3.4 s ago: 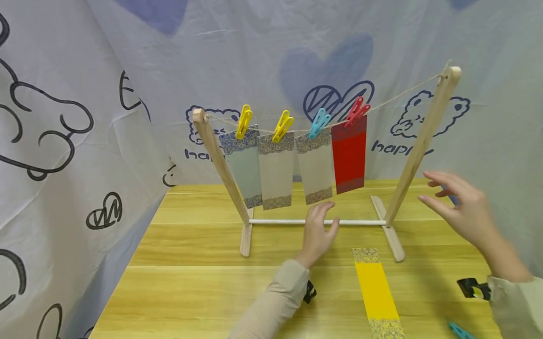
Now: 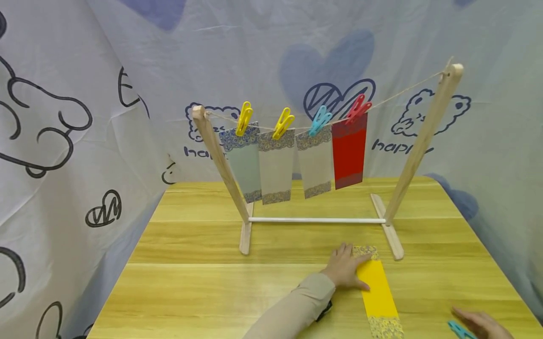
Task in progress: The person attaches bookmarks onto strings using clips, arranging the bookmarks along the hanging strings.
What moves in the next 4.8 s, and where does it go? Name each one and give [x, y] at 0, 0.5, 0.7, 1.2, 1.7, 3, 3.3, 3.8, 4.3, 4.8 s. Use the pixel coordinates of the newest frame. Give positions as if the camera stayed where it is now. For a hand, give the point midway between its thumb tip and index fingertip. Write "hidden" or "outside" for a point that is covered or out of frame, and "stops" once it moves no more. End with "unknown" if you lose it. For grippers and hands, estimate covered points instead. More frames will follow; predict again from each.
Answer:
yellow bookmark: [377, 289] [376, 289] [376, 290] [373, 290] [376, 289] [378, 261] [380, 249] [383, 230] [383, 206] [388, 186]
blue clothespin: [462, 331] [462, 327] [462, 326] [461, 322] [458, 313] [457, 260] [459, 241] [455, 209] [459, 166] [460, 122]
left hand: [364, 266] [362, 267] [362, 267] [360, 263] [358, 242] [359, 214] [361, 204] [364, 186] [365, 166] [368, 151]

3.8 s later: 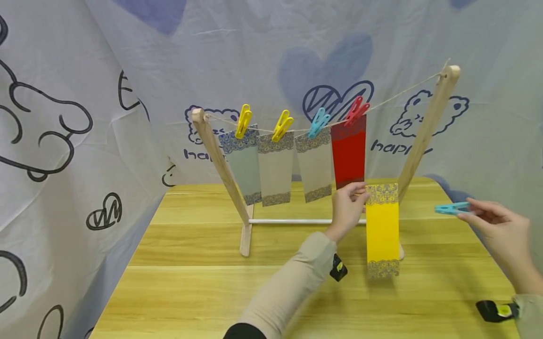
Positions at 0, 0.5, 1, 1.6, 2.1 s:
yellow bookmark: [383, 231] [382, 206] [386, 187] [387, 170] [389, 161]
blue clothespin: [453, 209] [456, 167] [455, 123] [435, 88] [415, 85]
left hand: [363, 187] [364, 167] [367, 152] [367, 136] [369, 128]
right hand: [452, 204] [457, 165] [458, 122] [438, 87] [415, 83]

